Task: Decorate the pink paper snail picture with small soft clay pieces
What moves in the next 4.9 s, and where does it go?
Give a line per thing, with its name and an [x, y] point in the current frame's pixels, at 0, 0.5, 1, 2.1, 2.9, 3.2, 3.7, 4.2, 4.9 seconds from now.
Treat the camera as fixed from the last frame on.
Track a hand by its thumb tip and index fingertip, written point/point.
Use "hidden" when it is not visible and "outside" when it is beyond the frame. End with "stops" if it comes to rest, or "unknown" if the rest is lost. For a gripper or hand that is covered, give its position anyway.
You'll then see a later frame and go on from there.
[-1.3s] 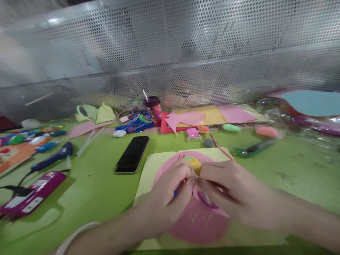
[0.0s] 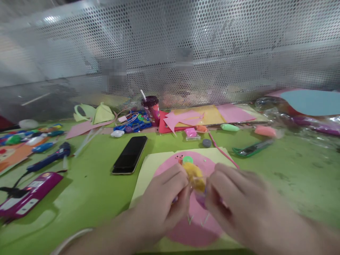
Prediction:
yellow clay in clear plastic bag: [194, 177] [187, 177] [189, 179] [169, 155] [163, 145] [165, 146] [165, 147] stops
left hand: [188, 188]/[183, 204] [200, 191]/[191, 159] [188, 181]/[190, 176] [174, 158]/[168, 155] [170, 147]/[162, 148] [171, 148]/[164, 149] [173, 149]/[165, 150] stops
right hand: [208, 186]/[214, 208] [204, 174]/[212, 190] [203, 167]/[199, 180] [221, 158]/[214, 160] [216, 169]/[216, 173] [215, 172]/[215, 175] [213, 175]/[214, 178] [213, 171]/[213, 174] [221, 172]/[212, 174]

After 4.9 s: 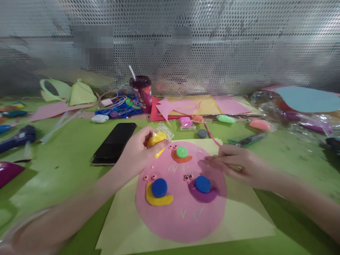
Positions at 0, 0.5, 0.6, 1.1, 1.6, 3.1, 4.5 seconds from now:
yellow clay in clear plastic bag: [158, 137] [159, 138] [159, 138] [159, 138] [159, 138] [159, 138] [172, 156]
left hand: [168, 141]/[160, 140] [168, 141]/[160, 140] [168, 141]/[161, 140] [168, 141]/[160, 141] [168, 141]/[160, 141] [169, 142]/[161, 142] [178, 158]/[180, 140]
right hand: [218, 164]/[207, 166] [211, 164]/[205, 166] [210, 164]/[204, 166] [210, 160]/[206, 162] [210, 159]/[202, 161] [217, 165]/[211, 171] [216, 157]/[206, 157]

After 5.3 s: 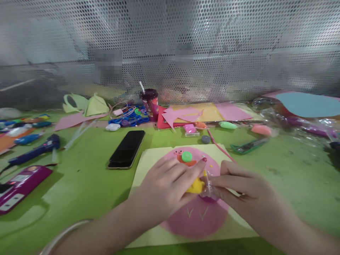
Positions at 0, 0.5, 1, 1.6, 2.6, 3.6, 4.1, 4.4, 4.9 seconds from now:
yellow clay in clear plastic bag: [198, 186] [199, 196] [168, 147] [167, 145] [161, 138] stops
left hand: [201, 190]/[203, 162] [199, 197]/[205, 171] [174, 153]/[173, 141] [173, 149]/[171, 141] [168, 137]/[165, 143] stops
right hand: [209, 178]/[209, 196] [216, 187]/[210, 200] [225, 159]/[221, 162] [219, 163]/[220, 168] [192, 157]/[189, 160] [173, 154]/[170, 160] [172, 158]/[171, 160] [171, 159]/[171, 162] [174, 161]/[174, 162]

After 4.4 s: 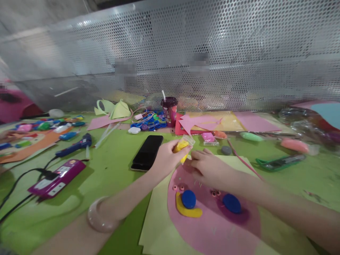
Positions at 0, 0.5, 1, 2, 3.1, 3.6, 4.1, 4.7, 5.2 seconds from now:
yellow clay in clear plastic bag: [183, 146] [183, 145] [182, 145] [187, 153] [187, 157] [188, 159] [189, 158] [188, 158] [189, 161]
left hand: [191, 146]/[186, 151] [191, 146]/[187, 152] [190, 147]/[187, 148] [195, 156]/[192, 143] [193, 159]/[191, 153] [194, 160]/[193, 153] [193, 160]/[193, 156] [192, 159]/[193, 154] [192, 163]/[194, 156]
right hand: [189, 169]/[189, 171] [193, 171]/[192, 172] [196, 166]/[193, 165] [200, 147]/[197, 149] [198, 154]/[199, 161] [200, 153]/[199, 159] [200, 152]/[199, 157] [200, 150]/[197, 155] [200, 157]/[196, 161]

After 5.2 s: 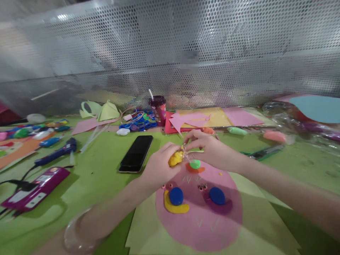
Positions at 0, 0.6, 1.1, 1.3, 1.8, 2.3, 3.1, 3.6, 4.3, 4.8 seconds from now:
yellow clay in clear plastic bag: [177, 158] [176, 153] [174, 149] [174, 149] [176, 152] [179, 153] [165, 137] [176, 145] [180, 150] [169, 141]
left hand: [180, 160]/[182, 153] [181, 156]/[179, 152] [176, 147]/[179, 149] [177, 147]/[179, 147] [185, 154]/[182, 147] [187, 156]/[183, 147] [172, 139]/[170, 139] [181, 147]/[180, 143] [186, 155]/[183, 145] [171, 138]/[170, 136]
right hand: [186, 154]/[183, 158] [190, 148]/[181, 152] [190, 148]/[182, 140] [184, 146]/[187, 150] [188, 147]/[192, 152] [186, 143]/[188, 147] [197, 129]/[196, 124] [187, 142]/[189, 146] [185, 141]/[186, 146] [197, 140]/[196, 134]

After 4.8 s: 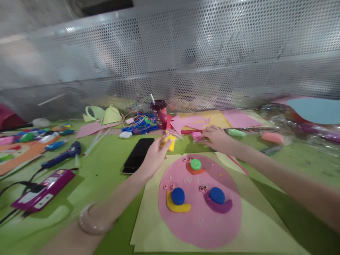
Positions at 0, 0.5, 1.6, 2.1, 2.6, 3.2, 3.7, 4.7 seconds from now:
pink clay in clear plastic bag: [198, 137] [196, 135] [182, 145] [182, 151] [181, 148] [179, 150] [182, 155] [174, 151]
left hand: [172, 140]/[171, 138] [175, 146]/[174, 139] [184, 151]/[186, 157] [184, 156]/[185, 164] [181, 153]/[178, 155] [183, 148]/[181, 148] [184, 150]/[184, 151] [178, 141]/[179, 146]
right hand: [197, 141]/[196, 136] [198, 143]/[197, 137] [186, 150]/[186, 154] [190, 145]/[187, 148] [189, 147]/[176, 144] [189, 148]/[184, 151] [190, 145]/[187, 154] [217, 104]/[213, 109]

